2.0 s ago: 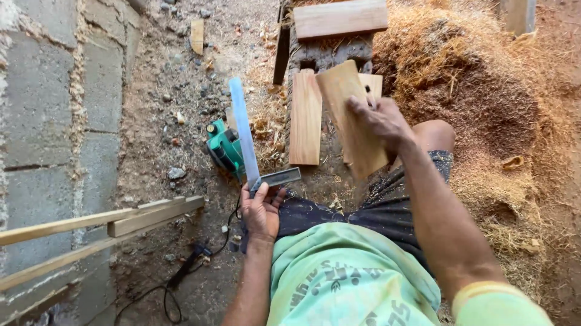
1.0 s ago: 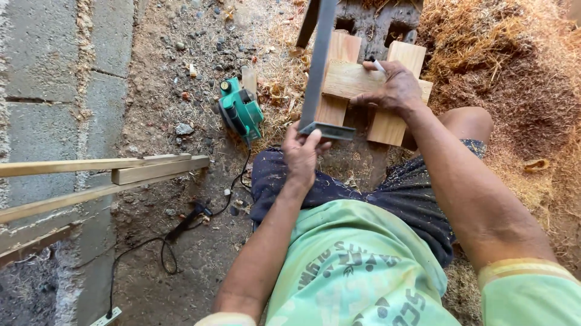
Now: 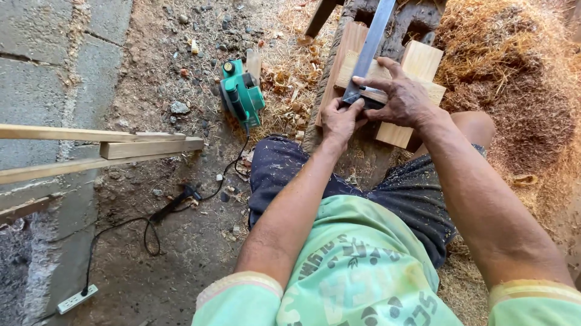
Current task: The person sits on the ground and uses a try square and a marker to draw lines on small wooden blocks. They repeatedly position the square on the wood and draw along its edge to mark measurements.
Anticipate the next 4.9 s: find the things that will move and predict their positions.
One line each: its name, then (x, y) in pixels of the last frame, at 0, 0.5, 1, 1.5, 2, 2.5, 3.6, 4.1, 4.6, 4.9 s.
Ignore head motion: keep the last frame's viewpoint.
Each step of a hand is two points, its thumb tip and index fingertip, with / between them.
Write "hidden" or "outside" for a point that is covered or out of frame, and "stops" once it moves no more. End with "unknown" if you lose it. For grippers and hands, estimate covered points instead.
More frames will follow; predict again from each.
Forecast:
pale wooden block: (389, 83) (389, 81) (389, 82) (394, 82) (396, 82) (397, 80) stops
white pen with black cap: (370, 91) (369, 89) (359, 87) (324, 60) (334, 58) (335, 59) (338, 58) (331, 58) (337, 54) (337, 55)
left hand: (361, 101)/(355, 99) (372, 107)/(357, 102) (369, 88)/(371, 92) (339, 68)/(331, 64) (347, 66)/(339, 62) (347, 67)/(340, 63) (351, 68)/(344, 61) (345, 65)/(337, 61) (351, 65)/(343, 58) (351, 66)/(343, 59)
right hand: (367, 118)/(356, 81) (370, 117)/(354, 81) (371, 117)/(357, 81) (374, 121)/(366, 86) (378, 120)/(367, 85) stops

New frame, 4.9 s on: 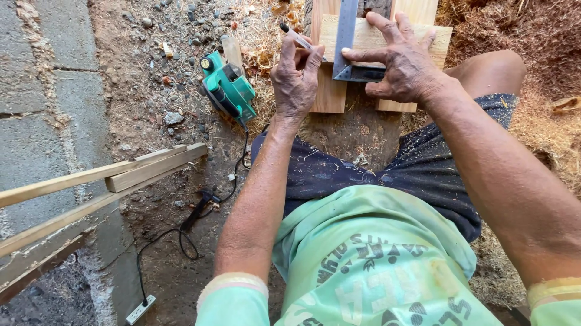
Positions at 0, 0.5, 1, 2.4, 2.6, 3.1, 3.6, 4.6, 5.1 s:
white pen with black cap: (301, 41) (302, 41) (304, 42) (303, 45) (303, 45) (302, 46) (303, 48) (303, 50) (283, 50)
left hand: (321, 48)/(310, 43) (322, 49)/(313, 44) (322, 49)/(313, 43) (323, 51)/(312, 47) (323, 51)/(311, 48) (321, 51)/(311, 47) (322, 53)/(312, 48) (321, 55)/(312, 51) (305, 49)/(297, 46)

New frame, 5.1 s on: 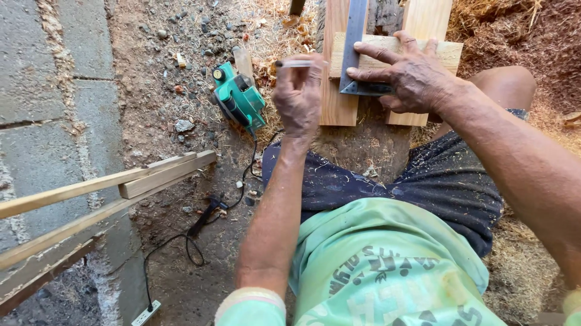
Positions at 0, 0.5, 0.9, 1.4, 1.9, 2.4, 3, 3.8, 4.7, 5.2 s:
pale wooden block: (396, 59) (398, 59) (403, 60) (403, 62) (401, 65) (408, 63) (408, 63) (401, 47) (395, 42) (393, 53)
metal try square: (353, 48) (356, 44) (355, 42) (355, 43) (358, 43) (392, 50) (313, 58) (264, 73) (282, 74) (292, 72)
white pen with black cap: (298, 63) (322, 67) (332, 58) (322, 89) (297, 111) (360, 113) (318, 122) (262, 135) (278, 135) (325, 121)
left hand: (319, 63)/(311, 60) (333, 53)/(330, 42) (342, 47)/(341, 33) (332, 86)/(335, 84) (298, 99)/(306, 103) (387, 119)/(371, 105) (320, 107)/(320, 103) (280, 126)/(281, 124) (293, 125)/(292, 118) (319, 118)/(314, 111)
right hand: (389, 105)/(352, 76) (389, 104)/(354, 77) (388, 106)/(354, 79) (384, 111)/(353, 80) (389, 108)/(361, 84) (404, 111)/(404, 89) (402, 89)/(402, 49) (398, 64)/(383, 37) (401, 61)/(383, 34) (389, 77)/(376, 51)

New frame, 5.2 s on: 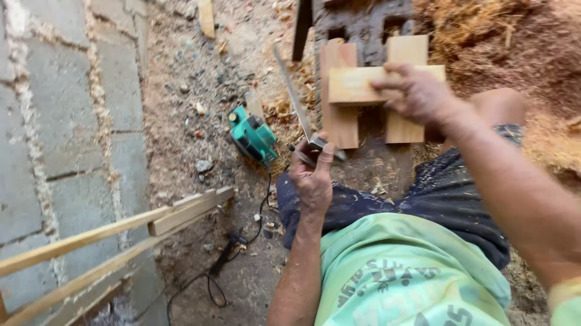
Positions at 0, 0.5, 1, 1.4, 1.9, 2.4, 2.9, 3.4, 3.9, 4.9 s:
pale wooden block: (387, 84) (389, 77) (389, 77) (389, 77) (389, 77) (374, 81) (376, 82) (377, 81) (381, 81) (369, 86)
metal try square: (300, 110) (374, 77) (385, 69) (376, 72) (376, 79) (375, 82) (377, 81) (419, 72) (412, 69) (391, 77)
white pen with black cap: (334, 149) (378, 130) (436, 113) (417, 95) (472, 67) (403, 84) (419, 84) (434, 83) (444, 83) (457, 80)
left hand: (327, 146)/(323, 141) (368, 131)/(368, 115) (373, 126)/(377, 107) (357, 131)/(364, 111) (359, 133)/(363, 117) (358, 134)/(363, 117) (358, 134)/(363, 118) (396, 122)/(402, 106) (387, 111)/(404, 102) (369, 122)/(391, 103)
right hand: (387, 105)/(372, 84) (372, 140)/(366, 137) (430, 104)/(423, 111) (400, 95)/(400, 102) (451, 64)/(451, 71) (396, 94)/(400, 93) (423, 62)/(431, 66) (412, 99)/(422, 86) (420, 88)/(427, 71) (439, 90)/(444, 76)

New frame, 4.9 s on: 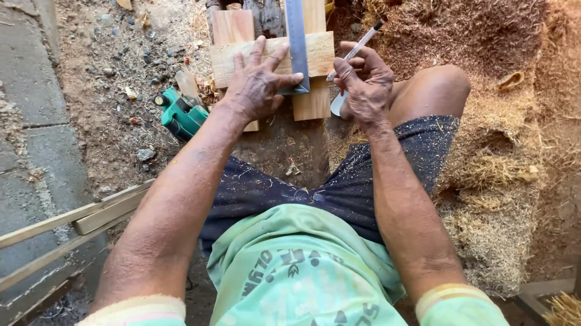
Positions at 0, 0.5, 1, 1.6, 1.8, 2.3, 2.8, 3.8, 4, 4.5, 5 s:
metal try square: (297, 47) (297, 48) (298, 48) (298, 47) (299, 45) (299, 43) (302, 42) (306, 42) stops
white pen with black cap: (357, 49) (349, 52) stops
left hand: (281, 99)/(301, 77) (281, 98)/(302, 76) (280, 98)/(301, 75) (280, 96)/(300, 76) (281, 95)/(301, 76) (282, 90)/(304, 74) (284, 92)/(307, 74) (292, 91)/(312, 75) stops
right hand: (340, 61)/(345, 45) (331, 58)/(335, 54) (329, 59)/(334, 53) stops

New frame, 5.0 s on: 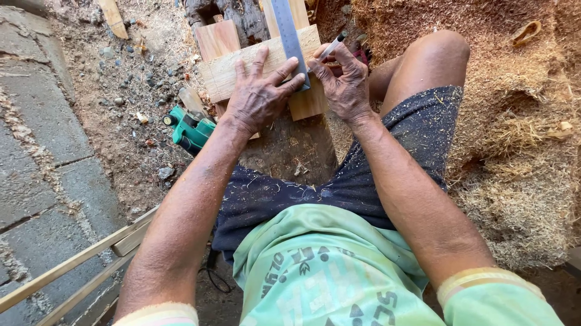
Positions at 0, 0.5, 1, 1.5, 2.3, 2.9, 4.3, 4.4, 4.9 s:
white pen with black cap: (329, 51) (329, 51) (329, 51) (325, 40) (332, 92) (353, 58) (334, 75) stops
right hand: (310, 64)/(315, 55) (309, 65)/(315, 55) (312, 61)/(317, 55) (311, 29)/(313, 24) (323, 90)/(324, 91) (348, 64)/(340, 75) (313, 87)/(312, 88) stops

